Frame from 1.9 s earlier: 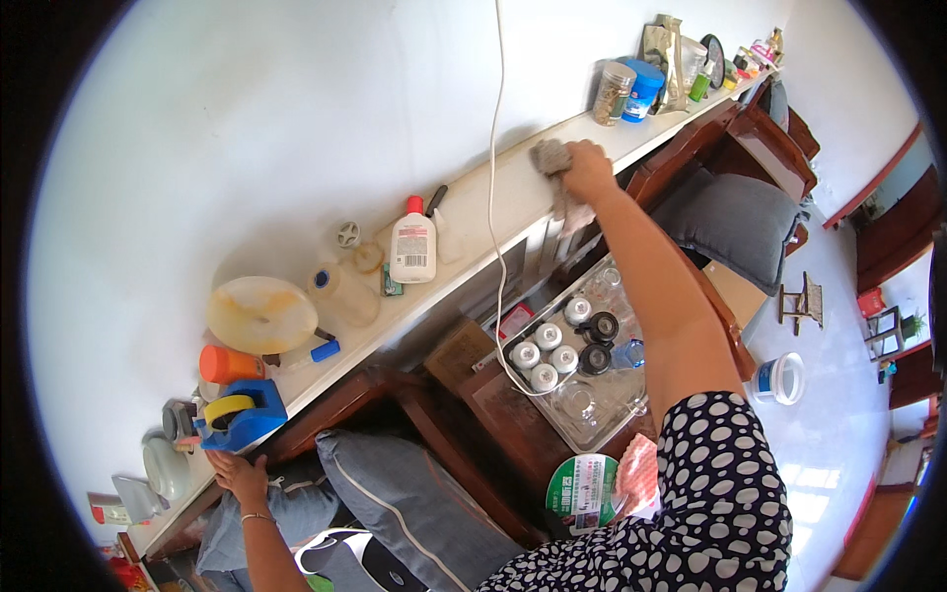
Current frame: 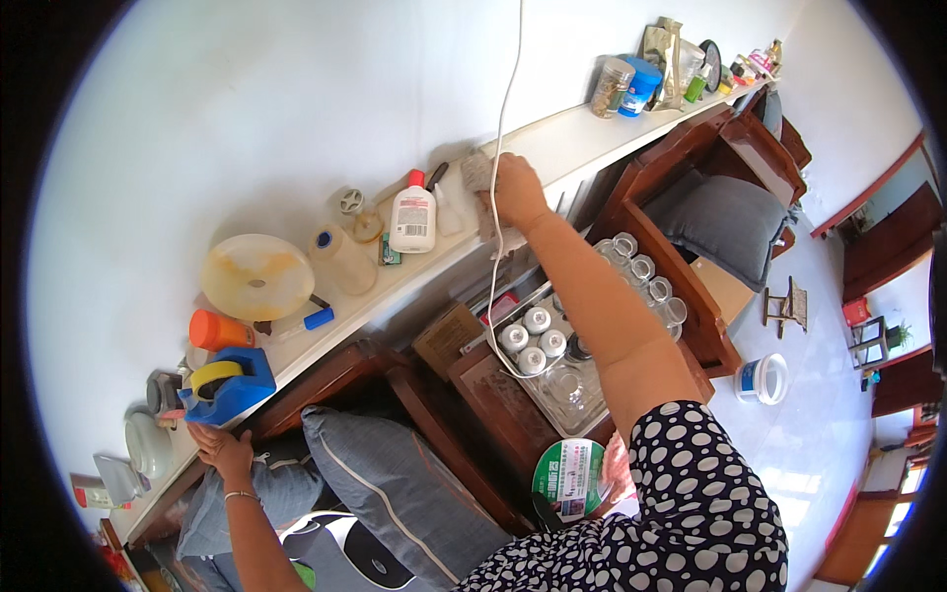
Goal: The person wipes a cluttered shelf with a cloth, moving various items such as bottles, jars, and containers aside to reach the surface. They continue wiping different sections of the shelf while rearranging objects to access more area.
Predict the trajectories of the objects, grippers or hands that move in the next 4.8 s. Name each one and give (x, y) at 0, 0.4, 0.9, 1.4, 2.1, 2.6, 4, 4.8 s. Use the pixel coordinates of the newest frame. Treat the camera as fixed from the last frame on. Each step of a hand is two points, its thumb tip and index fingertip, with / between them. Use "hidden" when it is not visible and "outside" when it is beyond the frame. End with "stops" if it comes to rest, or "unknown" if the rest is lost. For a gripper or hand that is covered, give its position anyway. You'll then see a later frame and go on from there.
gray cleaning cloth: (479, 181) (555, 153) (552, 211) (445, 290) (563, 162) (473, 173) (463, 183) (603, 240)
left hand: (240, 433)/(192, 417) (238, 434)/(190, 417) (239, 434)/(190, 420) (243, 429)/(194, 411) (243, 432)/(193, 416) (248, 431)/(196, 416) (306, 358)/(291, 358) (304, 357)/(285, 356)
right hand: (486, 190)/(493, 172) (555, 158)/(568, 151) (560, 183)/(582, 184) (444, 263)/(472, 251) (562, 137)/(585, 127) (483, 177)/(488, 159) (471, 185)/(479, 162) (605, 238)/(589, 224)

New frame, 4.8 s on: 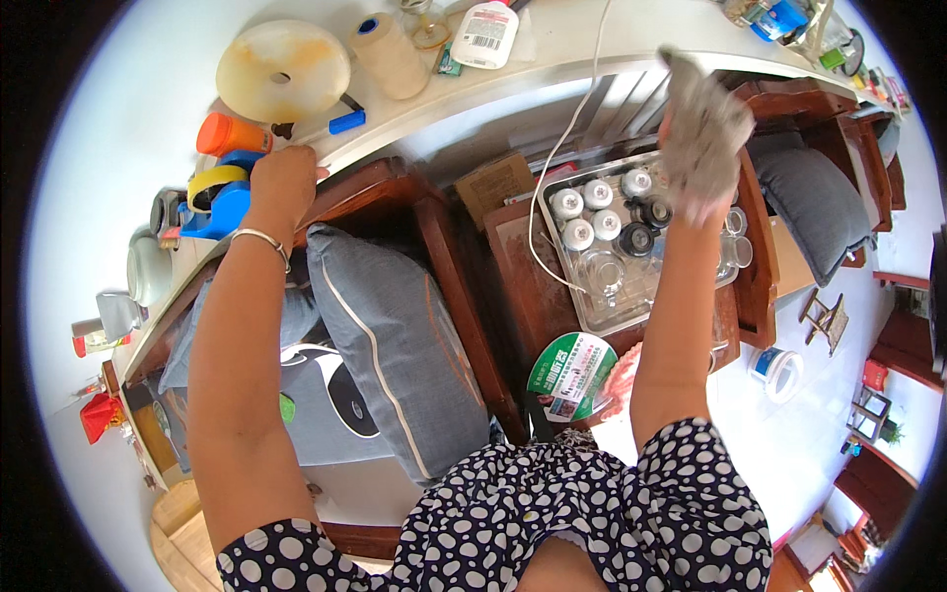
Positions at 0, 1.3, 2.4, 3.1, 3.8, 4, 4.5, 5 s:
gray cleaning cloth: (701, 133) (504, 232) (505, 241) stops
clear tube with blue cap: (333, 127) (333, 127) (333, 127) (333, 128) (332, 138) (323, 140) (298, 145) (311, 137)
left hand: (323, 172)/(302, 169) (323, 171)/(307, 170) (326, 173)/(318, 172) (323, 168)/(324, 167) (321, 161)/(320, 161) (322, 160)/(321, 160) (324, 158)/(326, 163) (310, 167)/(309, 170)
right hand: (703, 133)/(689, 113) (521, 256)/(512, 244) (303, 83)/(313, 53) (339, 107)/(360, 89) (344, 112)/(362, 99) (340, 115)/(360, 103) (343, 151)/(338, 146) (371, 148)/(364, 134)

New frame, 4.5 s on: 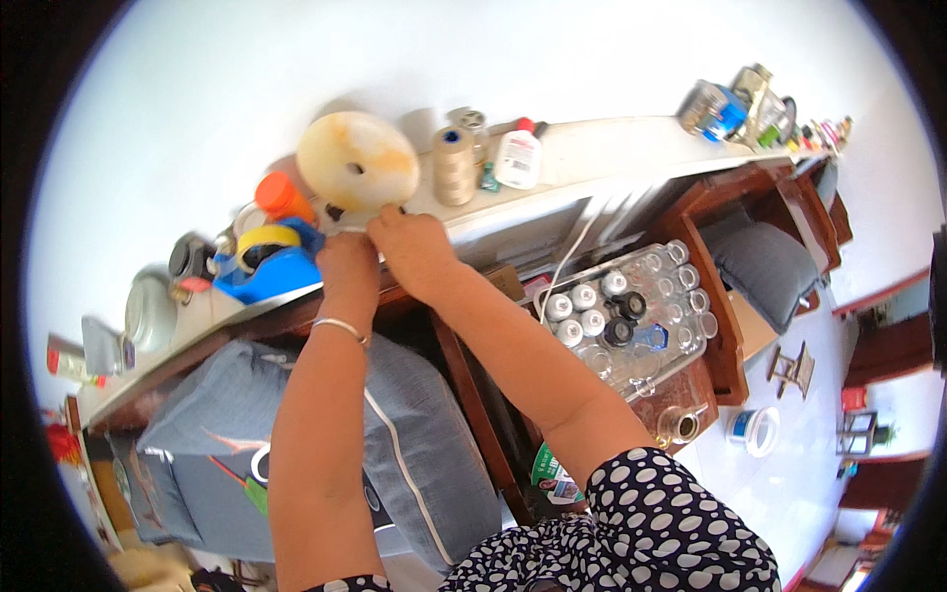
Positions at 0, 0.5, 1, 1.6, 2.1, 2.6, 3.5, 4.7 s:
clear tube with blue cap: (360, 226) (389, 222) (686, 168) (678, 142) (686, 145) stops
white bottle with red cap: (518, 157) (518, 157) (518, 157) (518, 157) (518, 157) (511, 154) (701, 153) (676, 112)
left hand: (364, 247)/(363, 252) (349, 253)/(346, 255) (340, 258)/(333, 259) (338, 261)/(335, 265) (346, 259)/(342, 260) (352, 252)/(349, 255) (346, 254)/(342, 258) (343, 265)/(338, 265)
right hand: (393, 243)/(389, 237) (432, 243)/(429, 229) (679, 182)/(684, 179) (681, 150)/(692, 149) (594, 207)/(598, 186) (501, 190)/(504, 148) (725, 165)/(712, 143) (679, 113)/(702, 112)

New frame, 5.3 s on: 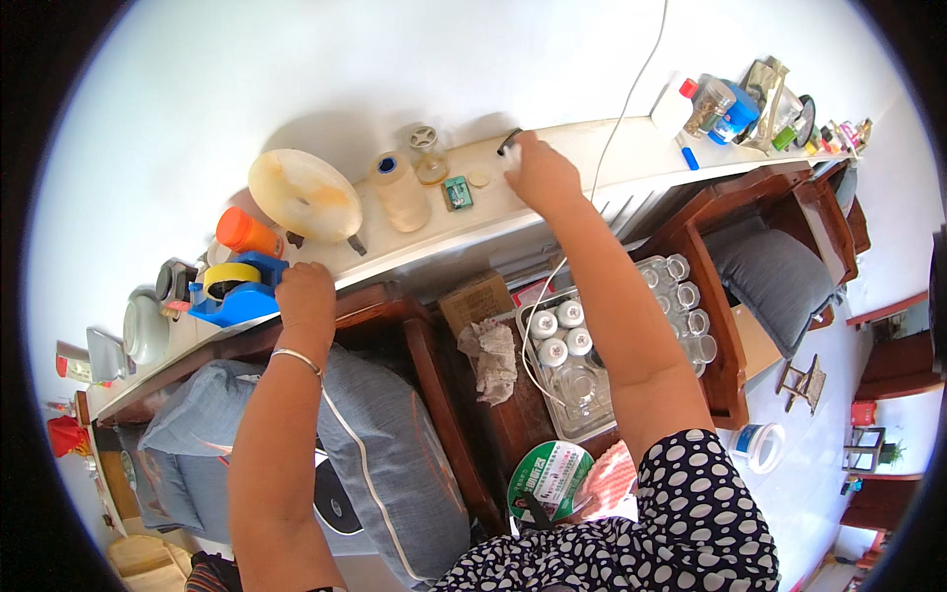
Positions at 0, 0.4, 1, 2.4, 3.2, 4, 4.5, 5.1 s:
small black and white tool: (509, 148) (501, 146) (478, 169) (514, 170) (492, 164) (512, 168) (524, 170) (498, 162)
right hand: (516, 166)/(525, 148) (519, 139)/(512, 137) (487, 182)/(487, 163) (495, 170)/(512, 162) (484, 174)/(497, 171) (479, 174)/(485, 170) (500, 158)/(513, 159) (494, 171)/(493, 165)

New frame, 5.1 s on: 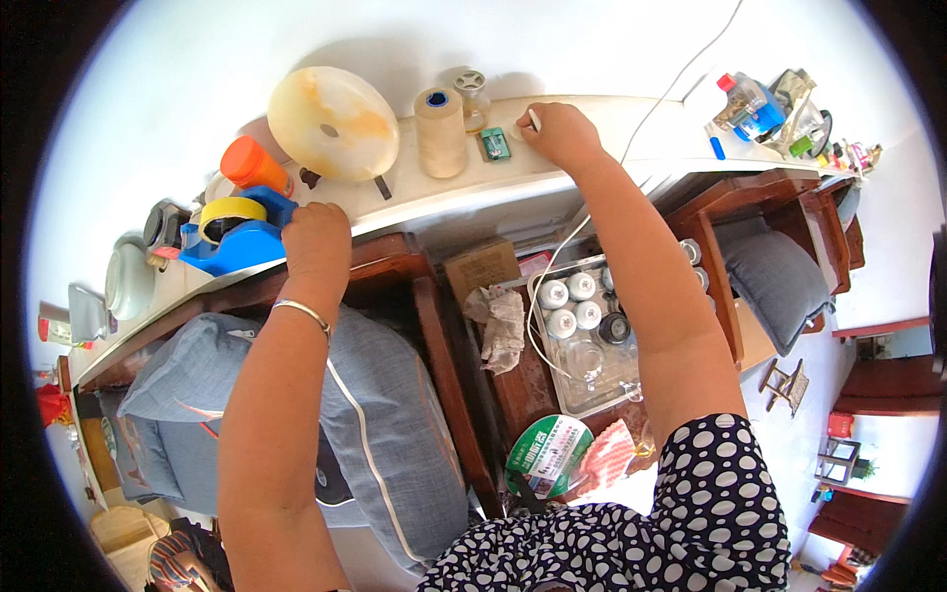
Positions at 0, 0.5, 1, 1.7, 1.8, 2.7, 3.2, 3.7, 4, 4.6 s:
small black and white tool: (534, 123) (551, 136) (534, 131) (563, 140) (566, 142) hidden hidden (670, 134) (671, 133) (681, 115)
small round whitish scrap: (516, 132) (516, 132) (516, 132) (533, 121) (536, 122) hidden hidden hidden hidden hidden
right hand: (529, 131)/(527, 126) (533, 126)/(531, 124) (523, 129)/(533, 131) (547, 121)/(547, 125) (549, 123)/(550, 126) (643, 580)/(652, 578) (695, 194)/(709, 194) (661, 116)/(683, 111) (663, 137)/(683, 131) (678, 101)/(695, 95)

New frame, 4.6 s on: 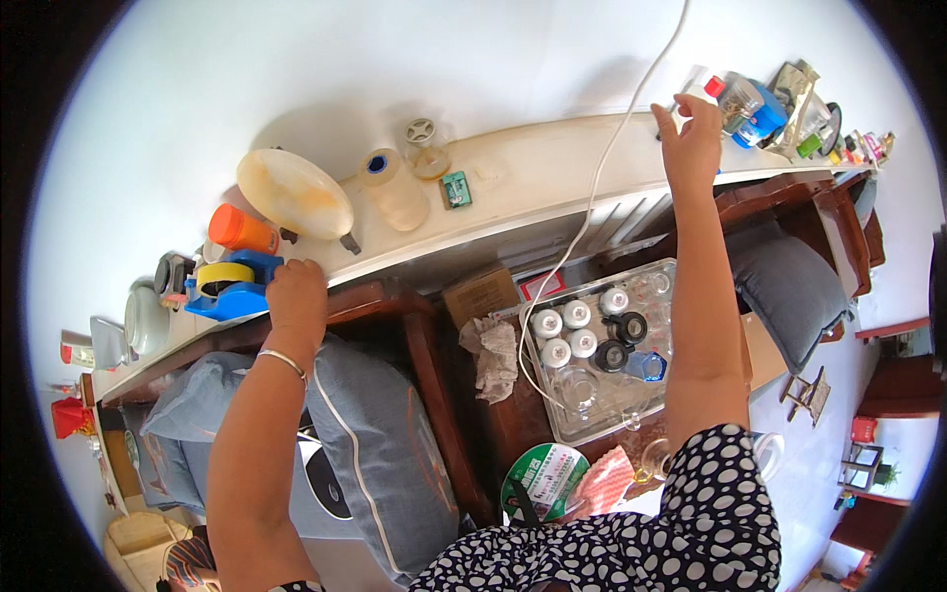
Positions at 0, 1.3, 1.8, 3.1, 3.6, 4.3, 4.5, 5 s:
right hand: (656, 115)/(676, 106) (500, 168)/(496, 162) (493, 167)/(501, 159) (487, 163)/(486, 154) (494, 151)/(493, 150) (490, 164)/(497, 165) (489, 169)/(492, 162) (504, 159)/(500, 157)

